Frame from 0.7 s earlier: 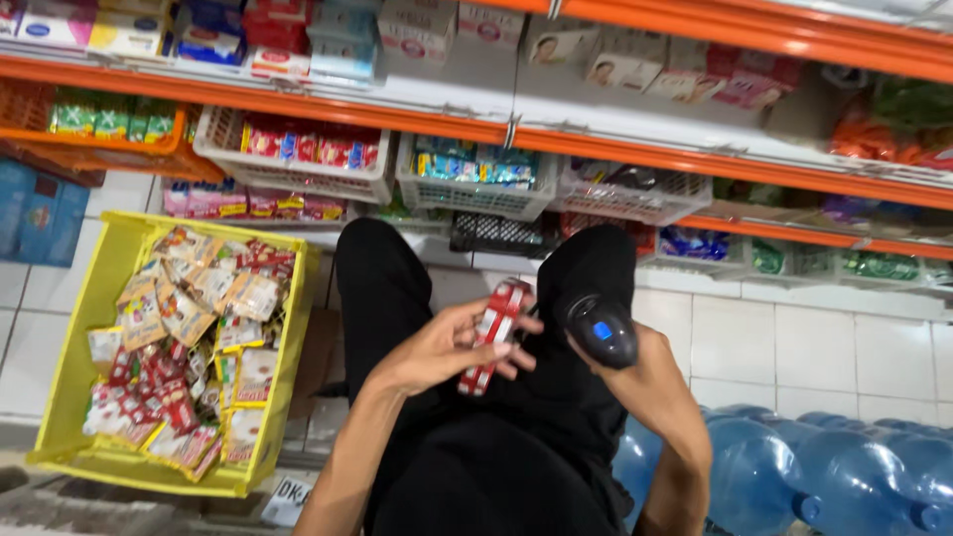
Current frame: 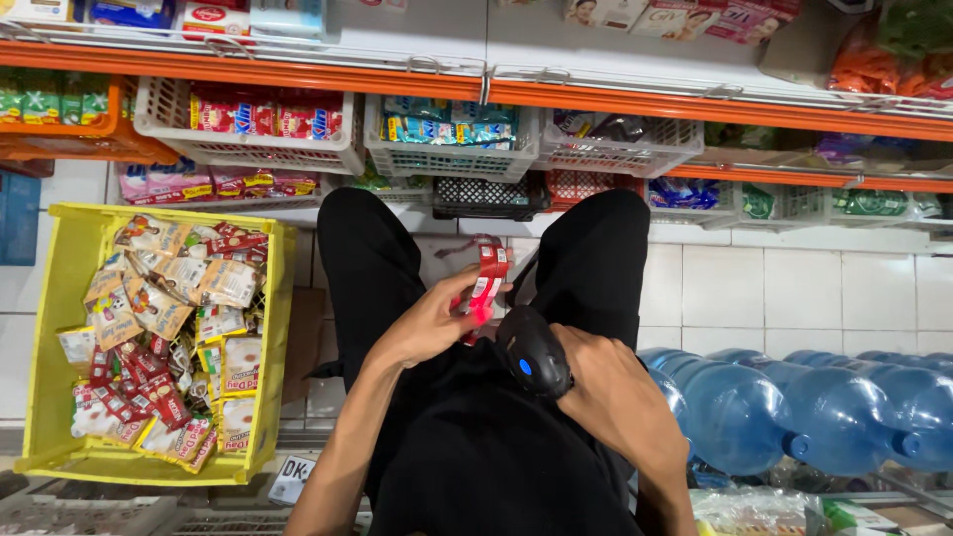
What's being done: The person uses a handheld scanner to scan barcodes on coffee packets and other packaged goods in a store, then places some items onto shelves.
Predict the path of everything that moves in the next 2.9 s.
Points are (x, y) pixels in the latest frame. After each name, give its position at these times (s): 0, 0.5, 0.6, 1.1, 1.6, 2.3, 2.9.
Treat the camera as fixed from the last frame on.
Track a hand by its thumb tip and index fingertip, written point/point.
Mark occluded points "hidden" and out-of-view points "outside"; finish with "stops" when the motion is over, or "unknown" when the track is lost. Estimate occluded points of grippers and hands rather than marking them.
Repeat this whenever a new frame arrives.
black handheld barcode scanner: (533, 354) (565, 340) (567, 350) (608, 294) (623, 373) (553, 401) (683, 367)
strip of red coffee sachets: (485, 289) (509, 289) (513, 294) (538, 311) (518, 306) (527, 308) (562, 327)
left hand: (490, 318)/(508, 267) (500, 359)/(533, 277) (499, 364)/(537, 279) (546, 363)/(559, 294) (503, 376)/(541, 286) (502, 405)/(547, 281) (498, 331)/(573, 323)
right hand: (561, 373)/(556, 353) (539, 377)/(525, 329) (543, 374)/(530, 319) (573, 310)/(563, 288) (618, 374)/(622, 356) (549, 423)/(533, 372) (635, 398)/(626, 331)

